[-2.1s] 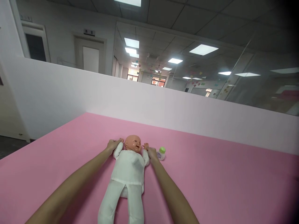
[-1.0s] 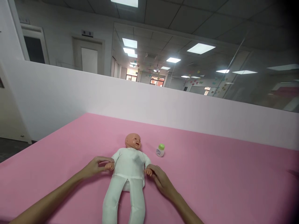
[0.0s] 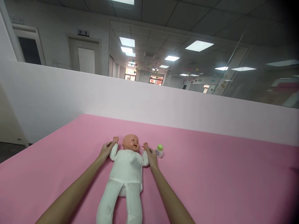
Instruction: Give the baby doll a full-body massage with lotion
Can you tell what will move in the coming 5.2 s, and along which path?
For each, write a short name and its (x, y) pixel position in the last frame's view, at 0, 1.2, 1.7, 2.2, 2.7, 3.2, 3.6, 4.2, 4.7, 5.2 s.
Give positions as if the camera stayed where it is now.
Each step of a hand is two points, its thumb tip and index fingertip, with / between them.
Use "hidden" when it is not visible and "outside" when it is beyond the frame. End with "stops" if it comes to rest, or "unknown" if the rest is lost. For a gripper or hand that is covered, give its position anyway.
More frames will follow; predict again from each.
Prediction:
left hand: (116, 142)/(116, 144) (120, 139)/(119, 143) (120, 143)/(116, 148) (104, 168)/(107, 162) (111, 152)/(113, 152) (122, 143)/(116, 146) (114, 142)/(114, 143) (106, 178)/(108, 176) (120, 138)/(116, 145) (115, 145)/(114, 146)
right hand: (146, 145)/(143, 146) (144, 144)/(141, 145) (143, 145)/(141, 150) (146, 174)/(145, 168) (146, 158)/(144, 153) (141, 143)/(141, 150) (144, 145)/(143, 143) (147, 181)/(145, 178) (143, 143)/(142, 146) (146, 147)/(144, 144)

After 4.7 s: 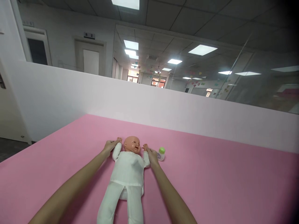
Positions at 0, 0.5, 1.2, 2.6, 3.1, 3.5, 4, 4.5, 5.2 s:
left hand: (122, 140)/(117, 146) (117, 146)/(116, 147) (113, 158)/(115, 155) (114, 160)/(115, 156) (121, 141)/(116, 147) (113, 149)/(113, 149) (104, 179)/(109, 173) (120, 141)/(118, 146) (112, 155)/(113, 153)
right hand: (145, 145)/(143, 148) (147, 150)/(146, 147) (147, 164)/(146, 159) (148, 164)/(147, 159) (145, 147)/(143, 151) (145, 154)/(143, 150) (148, 185)/(143, 178) (147, 147)/(145, 149) (149, 161)/(147, 156)

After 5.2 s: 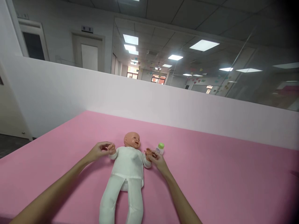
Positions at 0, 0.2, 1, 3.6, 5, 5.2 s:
left hand: (113, 150)/(114, 148) (107, 173)/(111, 170) (97, 147)/(95, 150) unknown
right hand: (148, 155)/(147, 151) (148, 177)/(145, 173) (164, 159)/(165, 163) (128, 161)/(131, 144) (126, 170)/(125, 155) (130, 161)/(128, 149)

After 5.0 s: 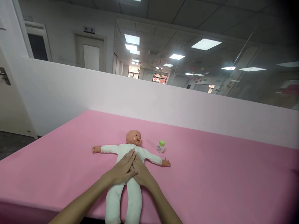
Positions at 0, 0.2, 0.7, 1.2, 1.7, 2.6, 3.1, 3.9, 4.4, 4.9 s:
left hand: (136, 169)/(136, 152) (138, 158)/(135, 146) (129, 155)/(124, 146) (137, 174)/(136, 154) (135, 156)/(131, 145) (133, 168)/(133, 152) (135, 154)/(131, 144) (135, 169)/(134, 152) (129, 154)/(124, 144) (122, 160)/(120, 151)
right hand: (129, 165)/(128, 152) (132, 158)/(130, 146) (136, 157)/(140, 149) (131, 167)/(131, 154) (134, 156)/(137, 147) (132, 166)/(132, 153) (134, 155)/(137, 147) (132, 168)/(131, 153) (137, 157)/(139, 148) (144, 167)/(144, 158)

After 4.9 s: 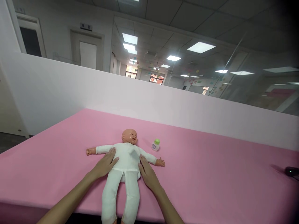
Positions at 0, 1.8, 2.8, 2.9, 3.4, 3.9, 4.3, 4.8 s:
left hand: (118, 158)/(116, 150) (111, 172)/(114, 165) (74, 205)/(82, 194) (94, 181)/(100, 172) (102, 172)/(107, 165) (72, 204)/(80, 193) (109, 165)/(113, 158) (92, 186)/(97, 178)
right hand: (139, 164)/(139, 156) (134, 149)/(133, 148) (158, 142)/(158, 146) (147, 139)/(146, 143) (141, 139)/(141, 143) (158, 149)/(159, 153) (138, 141)/(138, 145) (153, 142)/(154, 147)

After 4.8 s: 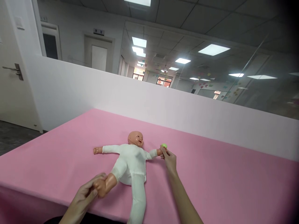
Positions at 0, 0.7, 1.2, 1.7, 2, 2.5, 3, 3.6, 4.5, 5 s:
left hand: (98, 187)/(103, 179) (111, 175)/(114, 168) (107, 180)/(111, 172) unknown
right hand: (160, 147)/(161, 153) (148, 146)/(147, 149) (159, 148)/(158, 153) (164, 152)/(163, 157) (151, 144)/(150, 149) (152, 145)/(151, 149) (165, 152)/(165, 157) (148, 146)/(148, 153) (147, 145)/(148, 151) (160, 149)/(160, 152)

